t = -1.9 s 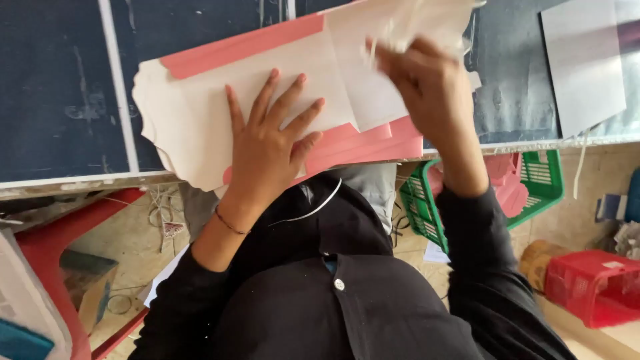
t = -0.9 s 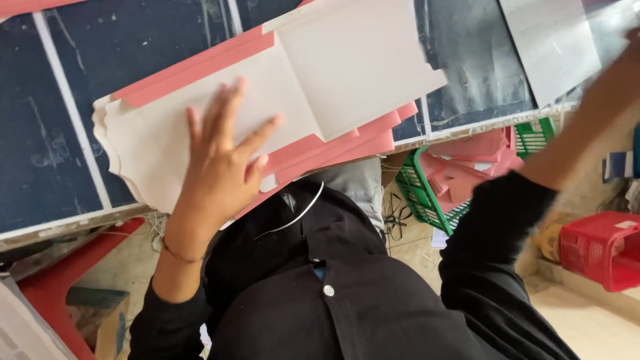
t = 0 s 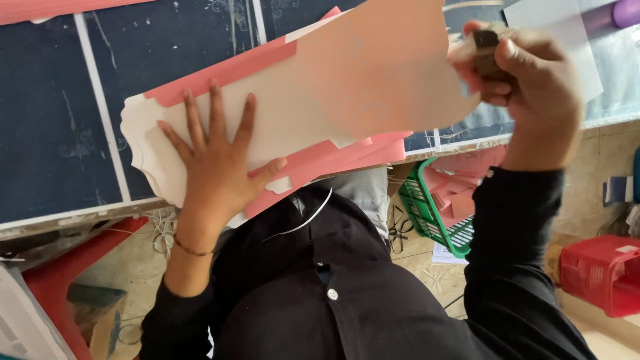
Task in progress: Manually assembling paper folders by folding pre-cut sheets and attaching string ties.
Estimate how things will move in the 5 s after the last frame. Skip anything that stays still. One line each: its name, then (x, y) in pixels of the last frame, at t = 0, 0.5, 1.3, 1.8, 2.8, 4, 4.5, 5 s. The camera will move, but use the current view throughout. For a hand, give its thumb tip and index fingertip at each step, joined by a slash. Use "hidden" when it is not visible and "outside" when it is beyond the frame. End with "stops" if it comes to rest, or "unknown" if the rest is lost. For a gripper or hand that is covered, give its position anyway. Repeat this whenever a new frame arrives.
pink and white folder sheet: (295, 90) (264, 121) (248, 130) (248, 128) (254, 126) (270, 130) hidden hidden
pink and white folder sheet: hidden (357, 74) (357, 74) (357, 74) (357, 74) (413, 5) (264, 112) (282, 118)
bunch of white paper strips: (465, 40) (327, 72) (314, 82) (324, 81) (394, 183) hidden hidden hidden
small dark cutting tool: (488, 55) hidden hidden hidden hidden (565, 87) (469, 78) (320, 81)
left hand: (288, 162)/(253, 94) (259, 140)/(247, 96) (236, 140)/(216, 154) (234, 135)/(201, 122) (329, 120)/(314, 68) (327, 183)/(322, 137) (305, 162)/(288, 128) (315, 150)/(306, 109)
right hand: (503, 50)/(477, 42) (316, 94)/(305, 68) (305, 98)/(294, 78) (317, 99)/(307, 76) (392, 174)/(407, 170) (609, 67)/(601, 81) (432, 83)/(432, 78) (331, 88)/(321, 67)

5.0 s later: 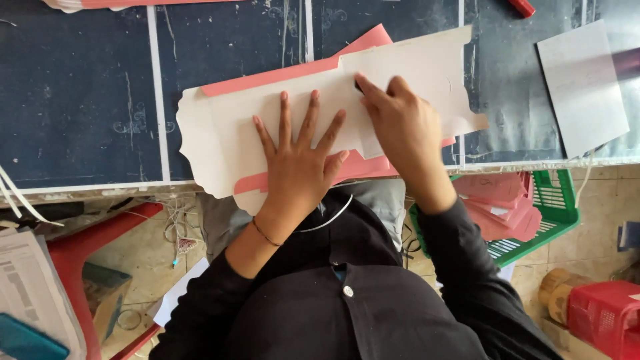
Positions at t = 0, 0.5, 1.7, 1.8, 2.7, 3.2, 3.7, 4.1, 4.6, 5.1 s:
pink and white folder sheet: (330, 115) (327, 110) (334, 107) (339, 103) (324, 103) (313, 115) (314, 116) (314, 112) (313, 117) hidden
pink and white folder sheet: hidden hidden hidden hidden hidden hidden hidden hidden (150, 30) (333, 100)
bunch of white paper strips: hidden hidden (504, 92) (561, 93) (409, 65) (394, 74) (387, 72) (381, 74) (386, 75) (394, 56)
small dark cutting tool: (360, 87) (352, 68) hidden hidden (372, 76) (359, 89) (357, 91) (355, 90) (356, 92) (358, 76)
left hand: (348, 152)/(346, 112) (345, 149)/(343, 111) (283, 165)/(325, 126) (278, 159)/(303, 114) (287, 139)/(299, 96) (294, 125)/(284, 135) (294, 128)/(279, 138) (279, 107)/(245, 75) (241, 22)/(216, 12) (327, 147)/(319, 139)
right hand: (370, 96)/(363, 75) (360, 79)/(352, 58) (519, 112)/(511, 122) (631, 104)/(620, 107) (381, 91)/(373, 68) (366, 95)/(360, 78) (366, 97)/(359, 78) (373, 99)/(359, 78) (372, 101)/(361, 80) (579, 65)/(592, 40)

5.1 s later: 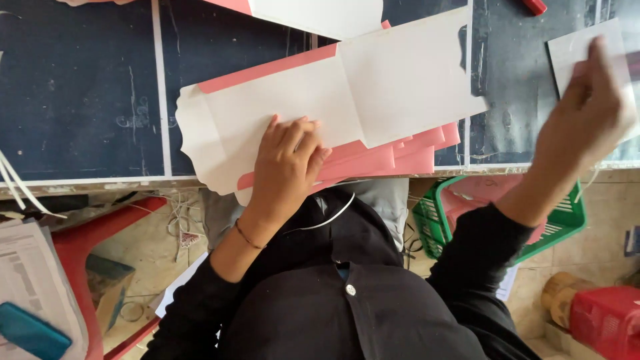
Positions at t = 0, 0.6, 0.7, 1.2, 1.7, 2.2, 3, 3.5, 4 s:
pink and white folder sheet: (335, 100) (334, 104) (331, 102) (334, 105) (334, 104) (365, 101) (301, 117) (300, 117) (297, 121)
pink and white folder sheet: (285, 12) (285, 12) (285, 12) (285, 12) (285, 12) (285, 12) (285, 12) (285, 12) (249, 11)
bunch of white paper strips: (398, 56) (410, 27) (408, 47) (427, 115) hidden hidden (385, 77) (381, 81) (386, 79)
small dark cutting tool: (361, 76) (364, 54) (369, 73) (396, 163) hidden hidden (347, 95) (342, 95) hidden
left hand: (328, 147)/(320, 139) (331, 151)/(324, 116) (331, 151)/(323, 116) (325, 154)/(326, 117) (303, 164)/(272, 96) (333, 155)/(305, 94) (279, 132)/(268, 144) (281, 133)/(264, 144) (193, 10)/(178, 17)
right hand: (587, 68)/(601, 42) (366, 62)/(362, 39) (386, 86)/(374, 68) (385, 165)/(375, 145) outside/(624, 80) (413, 99)/(409, 79) (355, 100)/(349, 80) (354, 102)/(348, 81) (357, 105)/(347, 83)

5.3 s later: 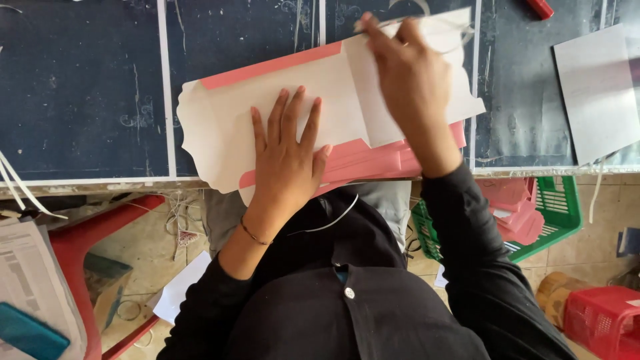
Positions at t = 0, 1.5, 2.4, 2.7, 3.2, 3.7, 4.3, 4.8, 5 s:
pink and white folder sheet: (335, 102) (333, 96) (306, 106) (306, 110) (305, 111) (301, 108) hidden hidden hidden
bunch of white paper strips: (420, 20) (513, 49) (403, 65) (397, 70) (401, 70) (402, 66) (412, 57) (420, 49) (424, 10)
small dark cutting tool: hidden (515, 96) (351, 87) (349, 91) (347, 93) (344, 88) hidden hidden hidden
left hand: (327, 143)/(319, 101) (307, 161)/(268, 86) (268, 110)/(261, 143) (283, 124)/(273, 133) (286, 123)/(247, 114) outside (327, 141)/(322, 129) (332, 151)/(349, 135) (328, 148)/(344, 133)
right hand: (372, 44)/(367, 20) (521, 71)/(509, 52) (363, 95)/(354, 75) (359, 97)/(352, 78) (357, 99)/(350, 79) (353, 102)/(348, 78) (559, 52)/(560, 29) (362, 58)/(356, 39) (378, 45)/(368, 23)

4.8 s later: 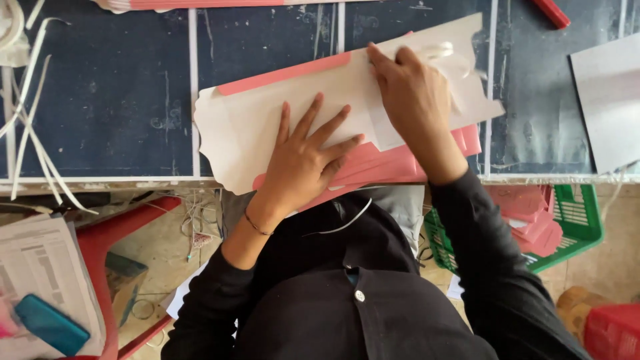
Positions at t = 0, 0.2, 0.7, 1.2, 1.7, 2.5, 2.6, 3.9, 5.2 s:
pink and white folder sheet: (350, 105) (347, 102) (341, 102) (349, 102) (350, 102) (338, 109) (333, 116) (328, 123) hidden
bunch of white paper strips: (435, 55) (439, 18) (445, 117) (448, 122) (592, 99) (436, 71) (432, 76) (423, 78) (446, 23)
small dark cutting tool: hidden hidden (419, 158) (420, 157) (409, 132) (387, 85) (379, 91) hidden (425, 67)
left hand: (348, 153)/(364, 137) (344, 150)/(359, 136) (344, 151)/(339, 101) (331, 154)/(340, 104) (318, 157)/(309, 86) (342, 149)/(319, 89) (306, 121)/(307, 84) (287, 65)/(282, 40) (339, 149)/(354, 131)
right hand: (378, 64)/(372, 46) (394, 51)/(384, 31) (409, 160)/(397, 142) (409, 162)/(398, 143) (627, 82)/(626, 88) (393, 98)/(386, 73) (387, 101)/(379, 79) (375, 108)/(373, 85) (401, 60)/(391, 39)

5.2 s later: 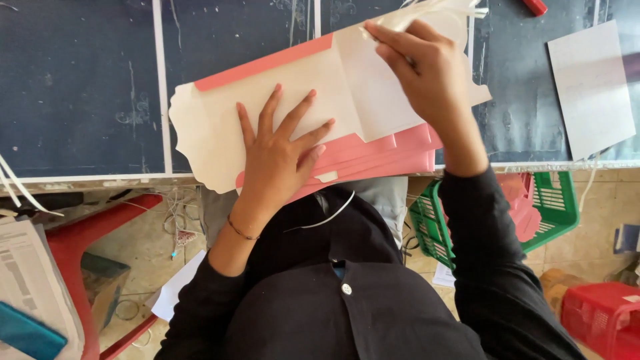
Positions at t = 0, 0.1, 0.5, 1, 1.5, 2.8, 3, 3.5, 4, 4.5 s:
pink and white folder sheet: (330, 92) (327, 93) (326, 95) (334, 91) (350, 89) (301, 112) stops
bunch of white paper strips: (425, 12) (436, 26) (433, 107) outside hidden (384, 71) (383, 70) (386, 69) (392, 68) (394, 67)
small dark cutting tool: (405, 58) (405, 72) (408, 150) hidden hidden (343, 94) (343, 94) (352, 98) (361, 101) (362, 100)
left hand: (320, 144)/(335, 126) (321, 144)/(335, 125) (317, 145)/(336, 124) (308, 150)/(332, 120) (324, 151)/(291, 82) (274, 125)/(263, 138) (273, 124)/(261, 137) (276, 123)/(259, 134) (306, 100)/(336, 72) (324, 72)/(355, 48)
right hand: (380, 51)/(369, 29) (388, 73)/(375, 53) (394, 151)/(382, 135) outside (522, 72)/(513, 45) (349, 98)/(345, 80) stops

